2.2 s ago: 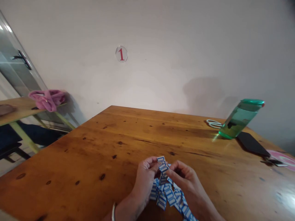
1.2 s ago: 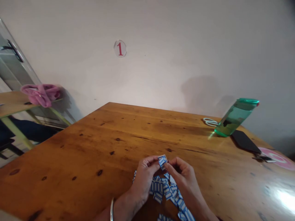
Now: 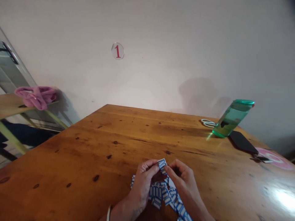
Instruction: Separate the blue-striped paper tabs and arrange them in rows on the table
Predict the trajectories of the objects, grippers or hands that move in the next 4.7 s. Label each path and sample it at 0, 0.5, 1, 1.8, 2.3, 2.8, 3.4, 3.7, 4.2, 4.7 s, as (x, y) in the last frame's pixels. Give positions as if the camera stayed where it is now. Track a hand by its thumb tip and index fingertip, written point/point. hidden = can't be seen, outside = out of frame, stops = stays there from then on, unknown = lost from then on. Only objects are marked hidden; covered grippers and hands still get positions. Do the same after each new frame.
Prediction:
stack of blue-striped paper tabs: (162, 165) (163, 165) (162, 164) (149, 156) (157, 165) (163, 169) (162, 170) (164, 169) (164, 175) (165, 174)
left hand: (164, 165)/(164, 166) (163, 164)/(165, 167) (166, 166)/(165, 166) (150, 156)/(148, 154) (159, 167)/(154, 164) (164, 172)/(158, 166) (165, 171)/(158, 169) (166, 170)/(160, 170) (165, 176)/(163, 174) (165, 175)/(161, 172)
right hand: (164, 165)/(169, 175) (165, 164)/(170, 175) (164, 164)/(168, 174) (160, 194)/(155, 192) (170, 164)/(172, 171) (165, 167)/(167, 176) (164, 167)/(165, 176) (164, 169)/(168, 176) (168, 171)/(168, 172) (169, 173)/(168, 176)

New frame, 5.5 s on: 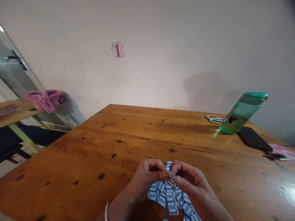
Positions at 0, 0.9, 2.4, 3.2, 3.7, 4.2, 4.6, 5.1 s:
stack of blue-striped paper tabs: (170, 177) (169, 163) (170, 168) (171, 170) (171, 170) (171, 171) (171, 170) (166, 162)
left hand: (173, 176)/(167, 174) (168, 166)/(166, 161) (172, 168)/(166, 171) (172, 168)/(167, 172) (172, 169)/(167, 173) (173, 172)/(167, 174) (174, 171)/(167, 173) (166, 162)/(163, 152)
right hand: (174, 176)/(173, 178) (171, 167)/(165, 167) (173, 164)/(174, 175) (172, 165)/(170, 169) (171, 166)/(169, 170) (172, 168)/(168, 168) (172, 168)/(170, 169) (174, 162)/(174, 168)

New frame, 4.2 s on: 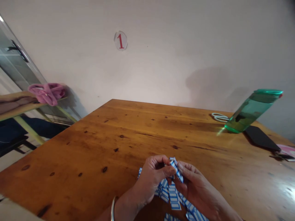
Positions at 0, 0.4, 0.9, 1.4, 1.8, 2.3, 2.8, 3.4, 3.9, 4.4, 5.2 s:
stack of blue-striped paper tabs: (176, 168) (175, 167) (170, 158) (173, 161) (173, 161) (171, 160) (150, 146) (142, 143) (143, 142) (146, 146) (165, 163)
blue-striped paper strip: hidden hidden hidden hidden hidden hidden hidden (150, 171) (151, 169) (158, 167) (167, 170)
left hand: (179, 169)/(171, 170) (179, 168)/(171, 170) (170, 158)/(166, 148) (173, 161)/(175, 166) (177, 163)/(179, 168) (176, 161)/(180, 164) (152, 145)/(151, 145) (144, 141)/(142, 141) (142, 142)/(141, 142) (147, 144)/(146, 144) (174, 165)/(172, 167)
right hand: (176, 165)/(172, 165) (176, 165)/(174, 166) (179, 159)/(178, 165) (176, 161)/(176, 168) (174, 161)/(172, 162) (171, 162)/(166, 152) (166, 170)/(161, 170) (159, 172)/(155, 172) (153, 169)/(153, 168) (159, 159)/(162, 163) (170, 162)/(168, 165)

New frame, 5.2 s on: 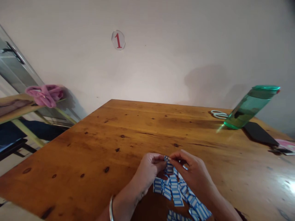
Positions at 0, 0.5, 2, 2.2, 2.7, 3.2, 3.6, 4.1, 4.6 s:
stack of blue-striped paper tabs: (167, 161) (168, 159) (156, 156) (152, 148) (150, 146) (166, 155) (168, 159) stops
pile of blue-striped paper tabs: (177, 190) (177, 190) (177, 190) (170, 190) (157, 194) (173, 196) stops
left hand: (176, 163)/(174, 164) (176, 161)/(174, 163) (153, 155)/(154, 155) (152, 149)/(152, 148) (151, 147)/(149, 146) (165, 158)/(166, 157) (157, 161)/(158, 148) (161, 176)/(160, 155) (164, 179)/(165, 156)
right hand: (172, 160)/(170, 163) (171, 158)/(169, 161) (174, 163)/(174, 148) (161, 177)/(159, 155) (155, 187)/(147, 169) (167, 159)/(165, 159) (174, 160)/(170, 163) stops

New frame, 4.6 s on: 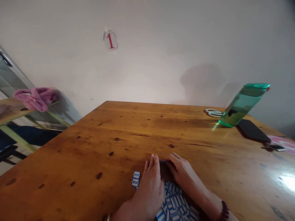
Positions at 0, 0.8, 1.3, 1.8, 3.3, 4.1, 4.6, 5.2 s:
stack of blue-striped paper tabs: (164, 162) (164, 158) (161, 163) (161, 164) (161, 142) stops
left hand: (159, 182)/(160, 158) (163, 165)/(161, 160) (162, 162)/(161, 164) (159, 164)/(161, 166) (144, 151)/(148, 152) (142, 149)/(146, 151) (141, 151)/(144, 154) (136, 160)/(139, 162)
right hand: (168, 162)/(165, 167) (164, 159)/(166, 163) (163, 161)/(163, 164) (163, 163)/(164, 169) (163, 138)/(165, 135) (162, 140)/(164, 138) (162, 139)/(163, 138) (165, 168)/(164, 173)

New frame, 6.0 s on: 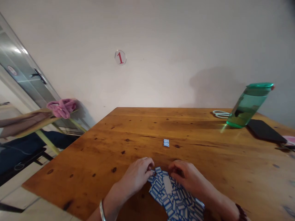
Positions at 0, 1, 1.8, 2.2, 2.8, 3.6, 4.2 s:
blue-striped paper strip: hidden (165, 175) (170, 159) (163, 153) (160, 152) (166, 156) (170, 163)
left hand: (150, 171)/(155, 171) (158, 172)/(164, 177) (171, 156)/(168, 156) (166, 152)/(162, 154) (163, 151)/(159, 153) (167, 157)/(166, 157) (178, 166)/(181, 168)
right hand: (173, 174)/(169, 175) (171, 185)/(169, 190) (173, 162)/(176, 169) (174, 172)/(175, 178) (183, 200)/(175, 192) (173, 165)/(176, 170) (178, 164)/(181, 172)

